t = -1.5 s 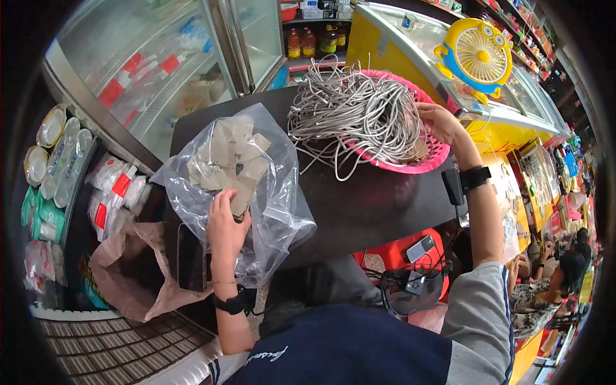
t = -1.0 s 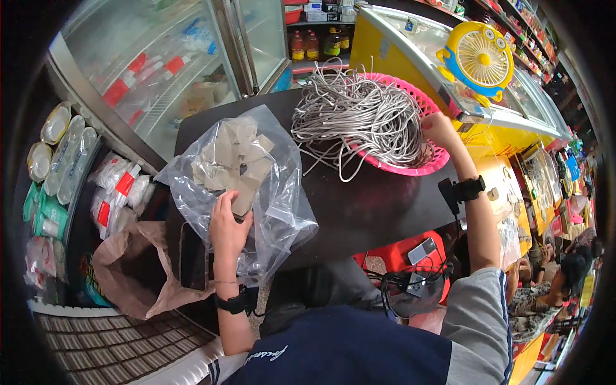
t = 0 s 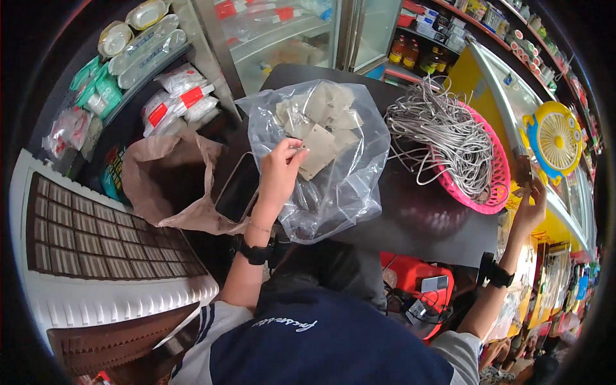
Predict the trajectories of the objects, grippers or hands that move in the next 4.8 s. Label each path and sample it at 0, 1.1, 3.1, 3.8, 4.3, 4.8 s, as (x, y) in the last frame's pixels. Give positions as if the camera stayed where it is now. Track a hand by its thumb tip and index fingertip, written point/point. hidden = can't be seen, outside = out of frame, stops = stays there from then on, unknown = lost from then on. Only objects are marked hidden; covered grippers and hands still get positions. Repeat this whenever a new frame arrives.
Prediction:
brown printed cardboard tag: (524, 171) (409, 264) (357, 257) (362, 260) (343, 233) (355, 236)
beige card with punched holes: (300, 154) (409, 242) hidden hidden (360, 262) (359, 264)
left hand: (307, 154)/(299, 148) (382, 278)/(394, 231) (346, 287)/(363, 226) (353, 292)/(368, 228) (324, 253)/(340, 189) (337, 235)/(359, 202)
right hand: (531, 186)/(534, 180) (402, 292)/(432, 260) outside (380, 334)/(379, 339) (418, 262)/(421, 251) (401, 233)/(399, 220)

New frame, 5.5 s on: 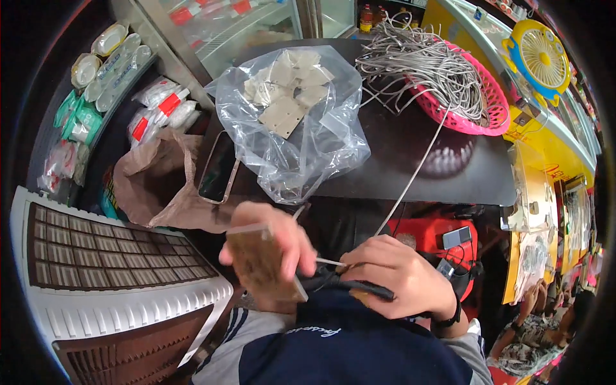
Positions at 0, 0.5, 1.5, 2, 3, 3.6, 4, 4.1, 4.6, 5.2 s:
brown printed cardboard tag: (260, 262) (189, 304) (203, 309) (343, 230) (393, 189) (372, 175) (378, 179) stops
grey cord: (393, 212) (344, 252) (360, 227) (424, 221) (415, 236) (410, 211) hidden hidden hidden hidden
left hand: (205, 262)/(287, 249) (189, 290)/(210, 322) (191, 292)/(229, 327) (294, 242)/(361, 201) (361, 213)/(332, 146) (380, 209)/(380, 180) (386, 215)/(384, 185) (387, 213)/(383, 184) (387, 218)/(386, 189) (386, 215)/(386, 188)
right hand: (363, 289)/(358, 277) (375, 252)/(374, 244) (425, 148)/(430, 126) (415, 226)/(424, 213) (410, 235)/(417, 225) (413, 215)/(413, 203) (407, 219)/(410, 206) (406, 221)/(409, 208) (402, 225)/(403, 211) (402, 224)/(404, 210)

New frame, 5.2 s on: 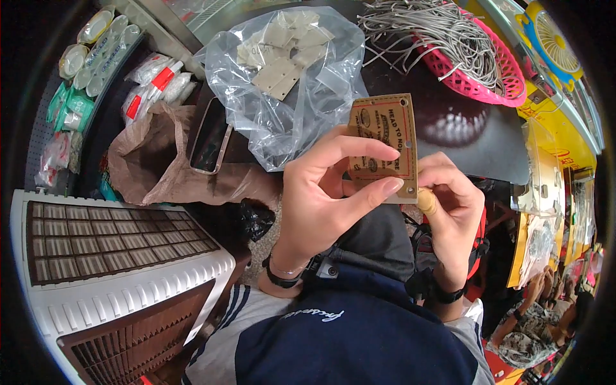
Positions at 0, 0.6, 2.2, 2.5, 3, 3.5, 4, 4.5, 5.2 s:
brown printed cardboard tag: (383, 144) (392, 161) (339, 121) (316, 116) (193, 124) (162, 139) (164, 140) (182, 133) (353, 127)
grey cord: hidden (423, 207) (378, 172) (374, 170) (311, 174) (293, 182) (291, 182) (302, 178) (388, 173)
left hand: (391, 185)/(391, 153) (399, 198)/(400, 158) (348, 154)/(339, 133) (338, 153)/(322, 127) (218, 131)/(190, 115) (185, 132)/(158, 129) (182, 134)/(156, 130) (205, 127)/(178, 119) (379, 164)/(360, 128)
right hand: (410, 196)/(412, 180) (422, 206)/(449, 209) (409, 226)/(409, 186) (386, 198)/(376, 215) (392, 218)/(384, 249) (388, 225)/(378, 251) (395, 231)/(387, 253) (399, 211)/(394, 218) (406, 190)/(403, 175)

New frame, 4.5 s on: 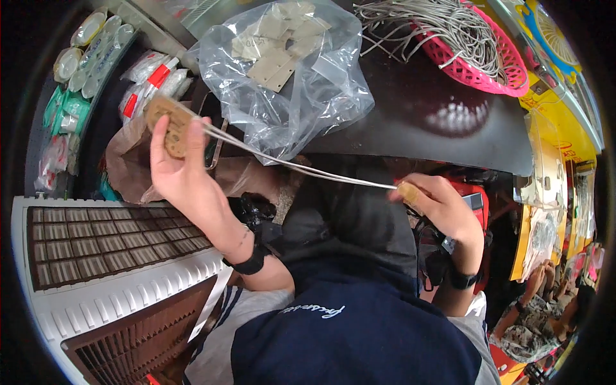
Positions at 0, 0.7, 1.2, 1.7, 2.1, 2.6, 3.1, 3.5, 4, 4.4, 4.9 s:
brown printed cardboard tag: (175, 127) (351, 115) (375, 133) (380, 149) (404, 200) (375, 182) (373, 173) (367, 168) (381, 178) (384, 173) (401, 172)
beige card with punched holes: hidden hidden hidden (404, 120) (417, 171) (400, 142) (403, 142) (402, 141) (417, 150) (418, 148) (414, 141)
grey cord: (300, 169) (389, 163) (402, 178) (465, 180) (468, 116) (427, 180) (415, 191) (417, 180) (424, 230) (432, 221) (446, 164)
left hand: (199, 121)/(172, 114) (380, 153)/(359, 116) (388, 181)/(378, 137) (387, 191)/(375, 98) (399, 233)/(417, 172) (388, 226)/(346, 124) (393, 220)/(334, 118) (391, 220)/(326, 110) (396, 236)/(334, 112) (400, 227)/(343, 113) (395, 209)/(397, 135)
right hand: (401, 202)/(396, 210) (409, 181)/(405, 165) (415, 187)/(415, 174) (579, 211)/(574, 172) (448, 165)/(463, 125) (431, 186)/(428, 168) (438, 196)/(421, 172) (425, 196)/(421, 169) (416, 195)/(419, 177) (423, 187)/(431, 162) (456, 164)/(458, 148)

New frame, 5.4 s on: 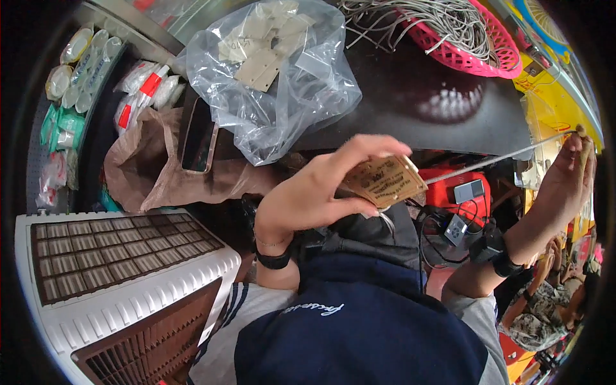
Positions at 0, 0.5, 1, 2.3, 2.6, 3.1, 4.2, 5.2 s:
brown printed cardboard tag: (385, 182) (336, 115) (277, 106) (412, 162) (431, 188) (432, 190) (393, 192) (405, 212)
beige card with punched holes: (410, 166) (355, 167) (303, 115) (394, 125) (402, 133) (402, 131) (397, 160) (410, 165)
grey cord: (486, 162) (379, 173) (421, 159) (423, 139) (432, 148) (431, 145) (483, 177) (424, 191)
left hand: (372, 212)/(392, 144) (358, 160)/(311, 77) (305, 138)/(255, 79) (407, 183)/(407, 134) (404, 190)/(418, 175) (393, 186)/(420, 181) (383, 213)/(399, 179) (398, 216)/(399, 199)
right hand: (582, 147)/(581, 128) (402, 222)/(399, 205) (569, 229)/(563, 218) (423, 169)/(437, 150) (422, 184)/(422, 164) (421, 188)/(425, 154) (572, 168)/(571, 154) (438, 165)/(436, 150)

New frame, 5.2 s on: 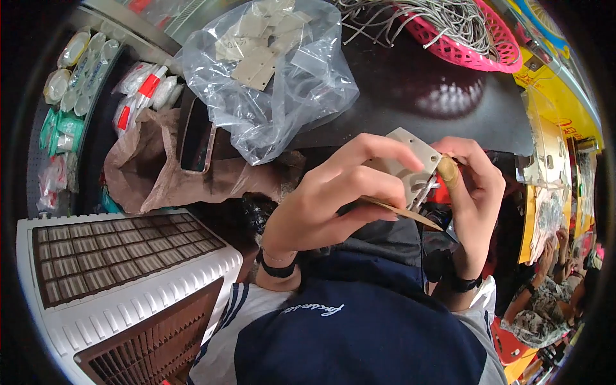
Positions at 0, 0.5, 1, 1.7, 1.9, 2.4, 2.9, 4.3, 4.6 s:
brown printed cardboard tag: (404, 212) (399, 208) (399, 196) (388, 174) (377, 157) (363, 137) (388, 150) (415, 156) (412, 161)
beige card with punched holes: (409, 164) (412, 163) (404, 146) (410, 144) (410, 138) (369, 176) (377, 116) (405, 133) (406, 137)
grey cord: (424, 191) (424, 191) (417, 178) (462, 100) (412, 108) (459, 152) (428, 158) (417, 107) (420, 109)
left hand: (397, 216)/(398, 199) (401, 223)/(397, 196) (397, 211)/(400, 185) (389, 219)/(395, 152) (383, 212)/(372, 125) (377, 175)/(354, 88) (393, 180)/(407, 133) (404, 186)/(420, 170) (398, 189)/(413, 174)
right hand: (439, 164)/(436, 148) (438, 168)/(427, 159) (431, 171)/(426, 153) (549, 155)/(554, 130) (429, 179)/(440, 147) (578, 210)/(572, 188) (444, 155)/(445, 140) (434, 163)/(430, 148) (444, 163)/(433, 158)

